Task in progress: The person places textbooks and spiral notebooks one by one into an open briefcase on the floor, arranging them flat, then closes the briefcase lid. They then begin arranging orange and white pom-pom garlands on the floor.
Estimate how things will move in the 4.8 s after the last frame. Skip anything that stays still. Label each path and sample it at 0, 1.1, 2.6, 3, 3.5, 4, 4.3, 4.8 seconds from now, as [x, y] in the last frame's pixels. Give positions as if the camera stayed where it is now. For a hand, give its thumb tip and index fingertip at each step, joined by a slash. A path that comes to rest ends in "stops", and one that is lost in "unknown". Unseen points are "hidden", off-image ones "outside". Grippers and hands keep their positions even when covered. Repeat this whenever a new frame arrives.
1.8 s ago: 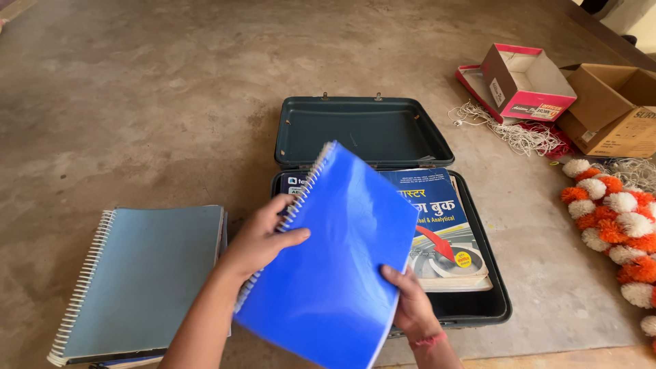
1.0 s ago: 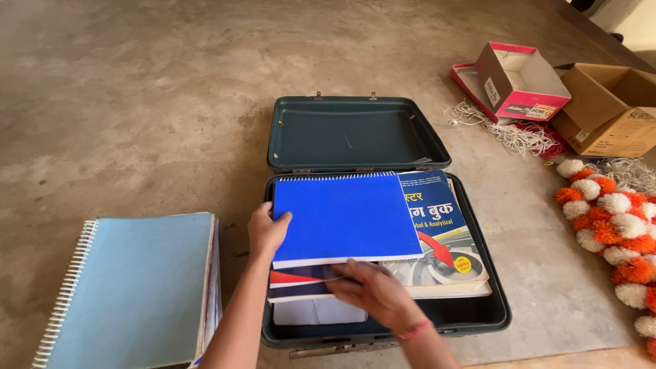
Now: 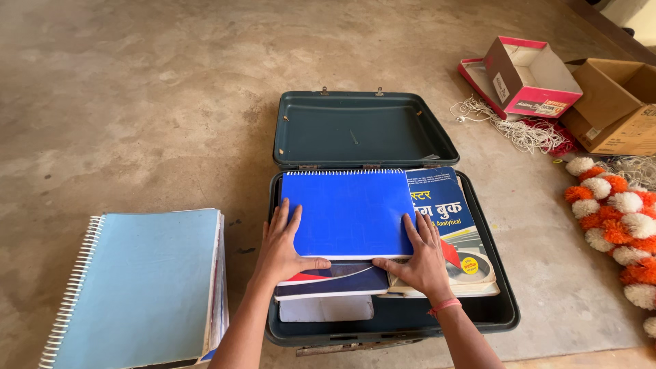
glossy royal blue spiral notebook: [346, 215] [347, 215] [324, 217] stops
light blue spiral notebook: [138, 287] [138, 287] [223, 288] [332, 349] [352, 297] [404, 253] [431, 213] [425, 216]
left hand: [330, 271]/[298, 206] [290, 259]/[267, 233] [174, 331]/[145, 298] outside/[230, 306] [243, 237]/[273, 220] [355, 238]/[340, 220] [383, 208]/[359, 190] [385, 219]/[357, 199]
right hand: [373, 264]/[409, 216] [377, 264]/[413, 221] [359, 298]/[399, 246] [404, 361]/[373, 263] [417, 289]/[416, 250] [456, 260]/[455, 241] [485, 217]/[485, 197] [472, 220]/[478, 210]

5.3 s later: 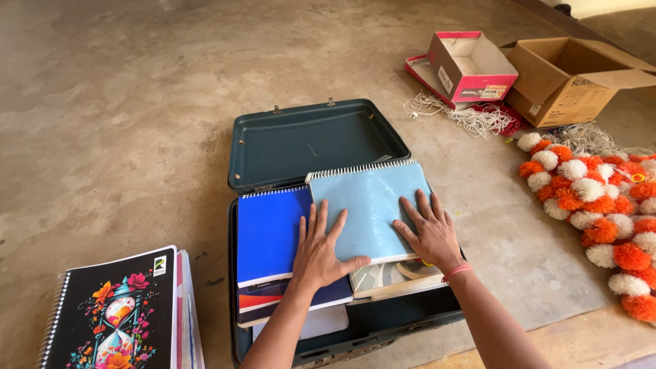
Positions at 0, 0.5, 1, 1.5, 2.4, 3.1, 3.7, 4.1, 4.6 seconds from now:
black spiral notebook with floral hourglass cover: [113, 320] [113, 320] [113, 320] [113, 320] [113, 320] [108, 334] [119, 331] [87, 316] [236, 248]
left hand: [371, 263]/[342, 210] [372, 269]/[343, 209] [371, 269]/[342, 209] [371, 266]/[344, 208] [123, 331]/[46, 315] [124, 337]/[39, 345] [91, 344]/[77, 340] [52, 339]/[22, 314] [212, 245]/[190, 220]
right hand: [395, 223]/[403, 196] [395, 224]/[405, 197] [366, 232]/[366, 207] [362, 234]/[368, 203] [212, 323]/[202, 306] [174, 360]/[181, 322] [171, 353]/[184, 313] [176, 341]/[187, 299] [288, 241]/[293, 224]

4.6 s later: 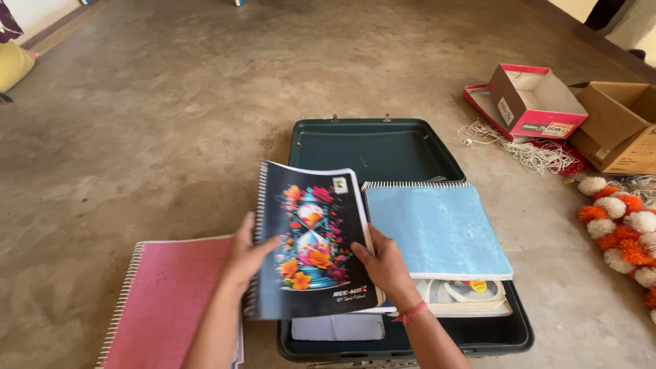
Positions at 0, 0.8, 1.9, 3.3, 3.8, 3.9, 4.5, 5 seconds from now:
light blue spiral notebook: [436, 230] [436, 230] [445, 236] stops
black spiral notebook with floral hourglass cover: [313, 241] [336, 245] [338, 249] [329, 251] stops
pink spiral notebook: [169, 305] [169, 305] [169, 305] [169, 305] [169, 305] [169, 305] [194, 319] [176, 320]
left hand: [282, 236]/[263, 211] [307, 241]/[277, 216] [314, 241]/[277, 213] [226, 264]/[192, 265] [177, 315]/[118, 302] [171, 316]/[122, 306] [170, 336]/[148, 329] [158, 347]/[133, 331]
right hand: [352, 244]/[356, 228] [383, 248]/[392, 239] [461, 246]/[502, 219] [350, 310]/[366, 257] [305, 325]/[305, 287] [269, 353]/[262, 313] [241, 368]/[256, 346] outside/[239, 360]

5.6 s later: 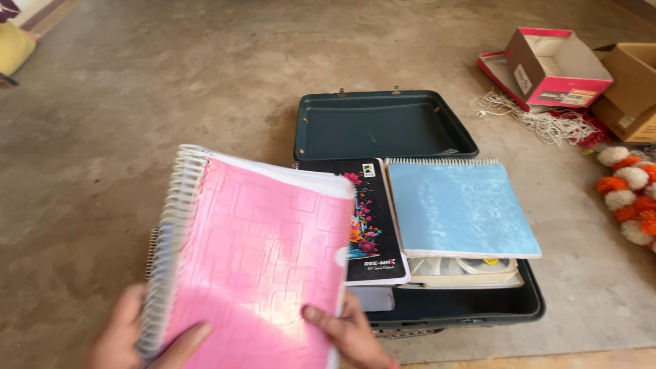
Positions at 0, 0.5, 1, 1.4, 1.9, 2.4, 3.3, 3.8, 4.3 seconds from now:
black spiral notebook with floral hourglass cover: [371, 220] [371, 220] [371, 220] [371, 220] [371, 220] [371, 220] [351, 216] stops
pink spiral notebook: [254, 269] [374, 279] [404, 274] [455, 230] [471, 213] [466, 209] [468, 210] [463, 211] [470, 212]
left hand: [201, 326]/[180, 295] [319, 288]/[309, 274] [358, 279]/[334, 265] [403, 244]/[381, 222] [442, 228]/[414, 214] [429, 209]/[395, 184] [295, 179]/[270, 182] [302, 199]/[306, 192] [314, 206]/[306, 189]
right hand: [306, 314]/[301, 284] [423, 294]/[425, 261] [447, 281]/[443, 263] [502, 241]/[498, 223] [515, 216]/[515, 211] [518, 200]/[509, 194] [536, 184]/[509, 183] [513, 189]/[502, 183] [497, 200]/[500, 181]

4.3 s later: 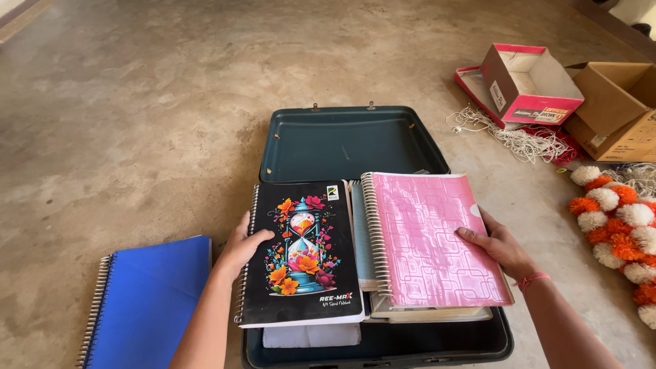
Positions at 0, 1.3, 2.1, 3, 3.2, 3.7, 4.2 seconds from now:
light blue spiral notebook: [361, 234] [379, 241] [423, 231] [417, 244] [437, 304] stops
pink spiral notebook: [433, 240] [453, 254] [613, 287] [516, 229] [464, 232] [430, 236] [427, 236]
left hand: [270, 233]/[265, 212] [380, 203]/[372, 182] [374, 224]/[360, 222] [400, 284]/[369, 249] [398, 250]/[370, 228] [391, 249]/[359, 220] [401, 264]/[372, 229]
right hand: [459, 229]/[465, 207] [526, 303]/[514, 303] [642, 354]/[618, 326] [570, 290]/[555, 285] [521, 278]/[506, 273] [499, 240]/[482, 224] [509, 230]/[473, 227]

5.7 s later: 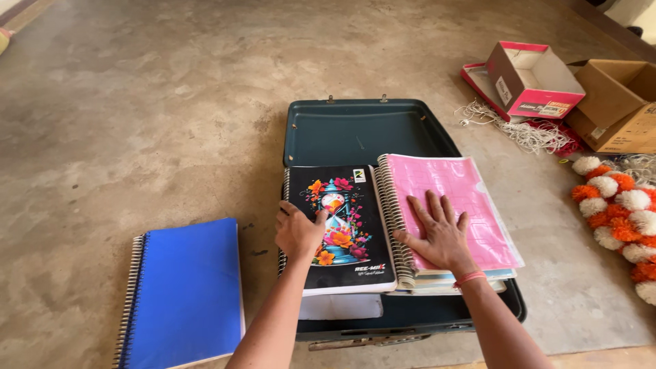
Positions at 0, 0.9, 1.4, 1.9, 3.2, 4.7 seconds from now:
blue notebook with dark spiral binding: [188, 294] [197, 289] [207, 298] [191, 259] [347, 218] [340, 221]
left hand: [325, 213]/[279, 204] [179, 281]/[141, 289] [171, 308]/[164, 296] [135, 295]/[124, 259] [312, 228]/[288, 201] [312, 232]/[289, 212]
right hand: [395, 238]/[411, 198] [217, 322]/[239, 285] [235, 334]/[263, 292] [244, 289]/[246, 261] [378, 237]/[397, 209] [332, 211]/[361, 183]

